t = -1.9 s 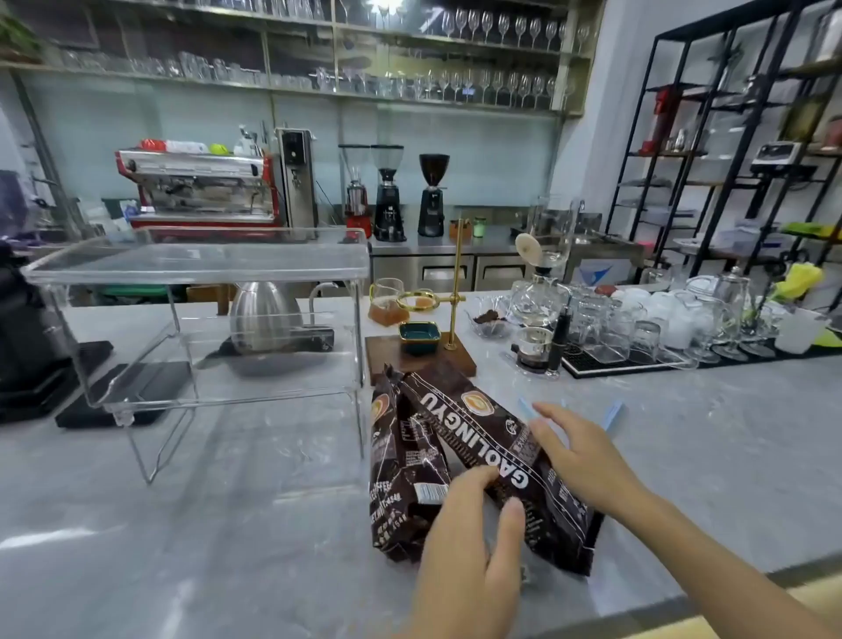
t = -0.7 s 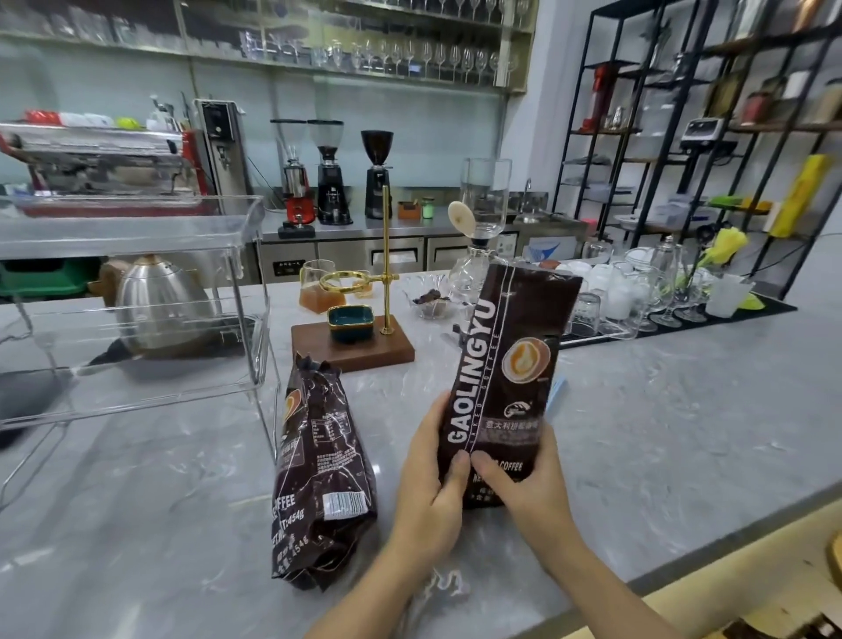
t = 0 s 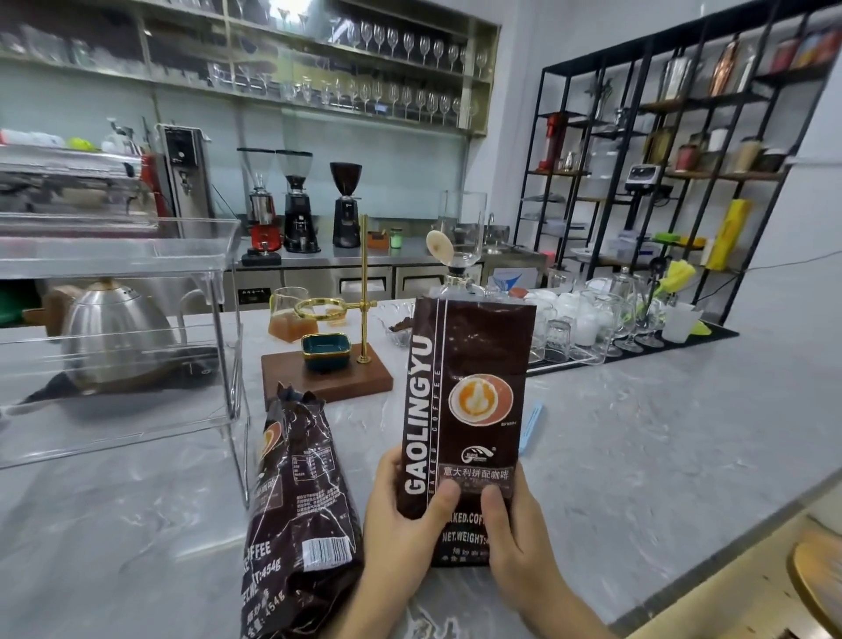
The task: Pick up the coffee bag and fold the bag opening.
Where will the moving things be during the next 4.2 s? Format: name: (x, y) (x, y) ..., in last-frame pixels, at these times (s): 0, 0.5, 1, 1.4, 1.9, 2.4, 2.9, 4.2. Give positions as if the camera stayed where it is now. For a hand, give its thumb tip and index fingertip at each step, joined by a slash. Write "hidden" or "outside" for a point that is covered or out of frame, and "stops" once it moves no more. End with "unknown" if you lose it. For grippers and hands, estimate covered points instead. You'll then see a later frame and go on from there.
dark brown coffee bag: (466, 428) (470, 434) (469, 437) (475, 444) (480, 439) (479, 448) (504, 466) (556, 508)
left hand: (461, 487)/(433, 449) (474, 497)/(440, 456) (481, 522)/(437, 459) (491, 542)/(440, 465) (488, 543)/(440, 459) (491, 548)/(454, 465) (481, 469)/(465, 444) (483, 403)/(434, 376)
right hand: (483, 477)/(475, 439) (466, 490)/(460, 465) (541, 348)/(550, 304) (525, 313)/(543, 328) (512, 517)/(512, 480) (503, 466)/(505, 437) (520, 471)/(523, 438) (578, 410)/(589, 381)

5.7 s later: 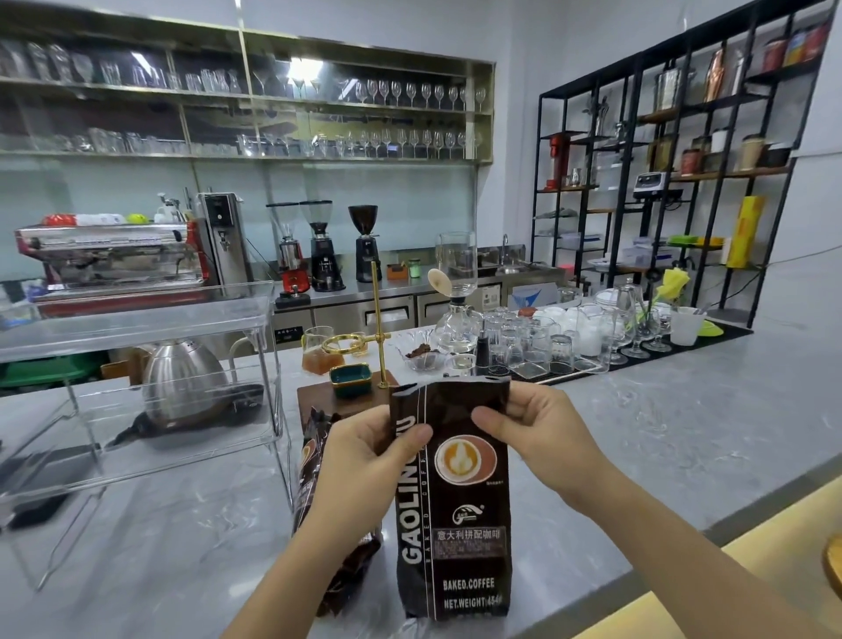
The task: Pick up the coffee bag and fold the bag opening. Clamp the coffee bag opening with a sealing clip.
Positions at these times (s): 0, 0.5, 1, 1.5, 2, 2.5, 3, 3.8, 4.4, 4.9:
dark brown coffee bag: (454, 494) (450, 508) (450, 520) (448, 524) (446, 525) (450, 530) (449, 526) (444, 525) (445, 524) (443, 537)
light blue sealing clip: hidden hidden hidden hidden hidden (459, 436) (459, 436) (459, 436) (459, 436) (454, 453)
left hand: (420, 429)/(433, 419) (404, 439)/(423, 423) (387, 455)/(420, 437) (397, 448)/(420, 438) (419, 462)/(419, 438) (436, 460)/(425, 443) (438, 461)/(441, 455) (441, 460)/(440, 481) (440, 467)/(439, 480) (441, 480)/(440, 497)
right hand: (476, 414)/(463, 394) (473, 434)/(458, 417) (488, 440)/(465, 433) (477, 448)/(462, 436) (475, 452)/(467, 413) (441, 460)/(444, 455) (459, 438)/(451, 462) (470, 434)/(451, 470) (480, 464)/(484, 450) (494, 470)/(493, 481)

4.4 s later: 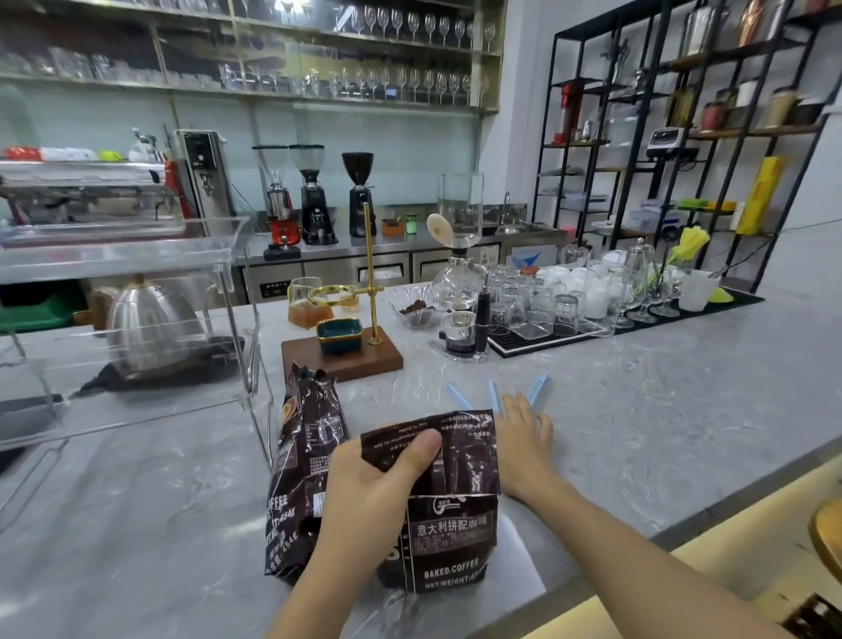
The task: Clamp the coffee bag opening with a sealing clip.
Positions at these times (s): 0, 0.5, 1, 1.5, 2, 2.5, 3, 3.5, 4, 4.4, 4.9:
dark brown coffee bag: (441, 501) (439, 516) (438, 530) (433, 553) (439, 568) (443, 574) (443, 577) (447, 568) (431, 576) stops
light blue sealing clip: (479, 399) (462, 426) (462, 492) hidden hidden outside outside hidden outside hidden hidden
left hand: (438, 436)/(435, 449) (438, 452)/(436, 470) (435, 472)/(443, 486) (424, 495)/(442, 468) (444, 540)/(449, 493) (438, 539)/(441, 507) (443, 531)/(451, 500) (450, 528)/(454, 502) (410, 501)/(415, 474) (380, 493)/(388, 476) (376, 496)/(382, 495)
right hand: (477, 429)/(481, 415) (493, 436)/(491, 447) (574, 455)/(553, 445) (530, 491)/(509, 468) (515, 502)/(504, 466) (502, 522)/(482, 473) (487, 519)/(473, 477) (490, 513)/(470, 482) (491, 504)/(482, 483) stops

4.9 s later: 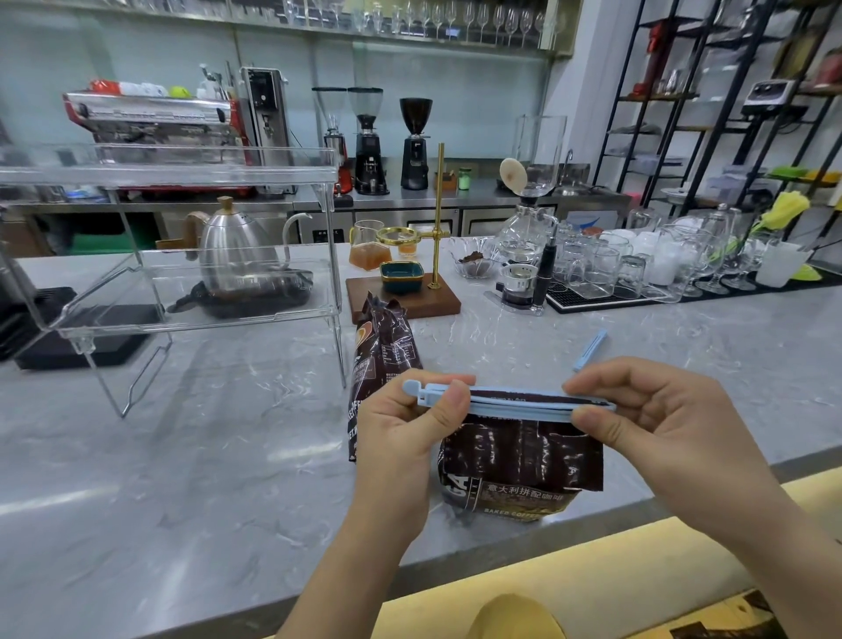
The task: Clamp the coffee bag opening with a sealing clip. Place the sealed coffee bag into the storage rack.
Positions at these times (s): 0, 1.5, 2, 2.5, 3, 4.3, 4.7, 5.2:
dark brown coffee bag: (516, 458) (531, 420) (529, 410) (510, 434) (348, 404) (153, 386) (213, 410) (207, 418)
light blue sealing clip: (509, 402) (520, 345) (523, 334) (501, 326) (297, 264) (74, 259) (150, 284) (157, 294)
left hand: (469, 392)/(476, 392) (532, 419)/(512, 406) (547, 432)/(512, 399) (521, 427)/(499, 418) (345, 375)/(363, 381) (149, 388)/(214, 373) (164, 402)/(217, 401) (135, 406)/(136, 399)
right hand: (573, 415)/(566, 394) (561, 378)/(532, 380) (567, 370)/(544, 399) (548, 365)/(522, 397) (369, 452)/(384, 388) (144, 484)/(164, 361) (258, 395)/(269, 362) (228, 409)/(260, 373)

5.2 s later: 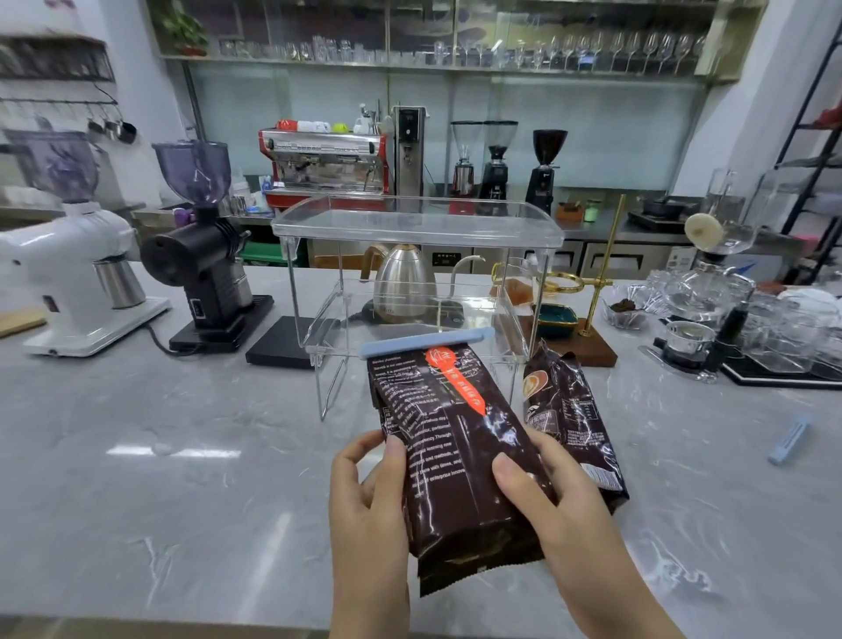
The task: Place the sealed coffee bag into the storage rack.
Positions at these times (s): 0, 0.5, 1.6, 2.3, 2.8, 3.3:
dark brown coffee bag: (457, 458) (412, 394) (380, 293) stops
light blue sealing clip: (424, 343) (391, 299) hidden (372, 257) stops
left hand: (402, 436)/(395, 427) (372, 376)/(372, 375) (346, 311)/(366, 282) (339, 322)/(365, 290) (347, 327)/(370, 298) (368, 316)/(376, 303)
right hand: (488, 459)/(493, 423) (417, 467)/(429, 379) (386, 297)/(379, 285) (382, 301)/(381, 295) (381, 311)/(381, 296) (383, 323)/(389, 287)

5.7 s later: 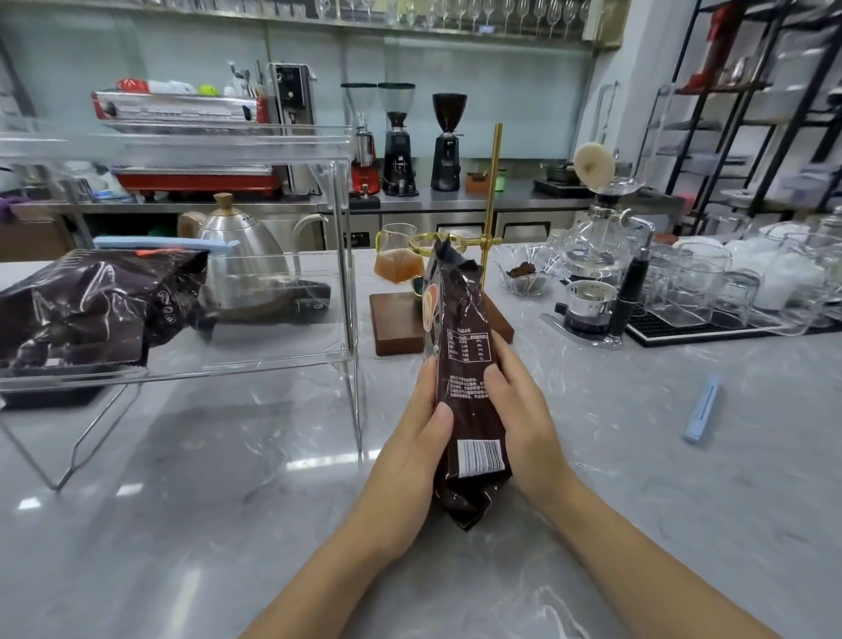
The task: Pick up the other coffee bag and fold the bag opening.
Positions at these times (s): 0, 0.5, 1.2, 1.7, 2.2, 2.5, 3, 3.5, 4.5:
dark brown coffee bag with a cut corner: (464, 382) (464, 377) (464, 370) (489, 339) (481, 342) (484, 356) (493, 356) (495, 358) (486, 364)

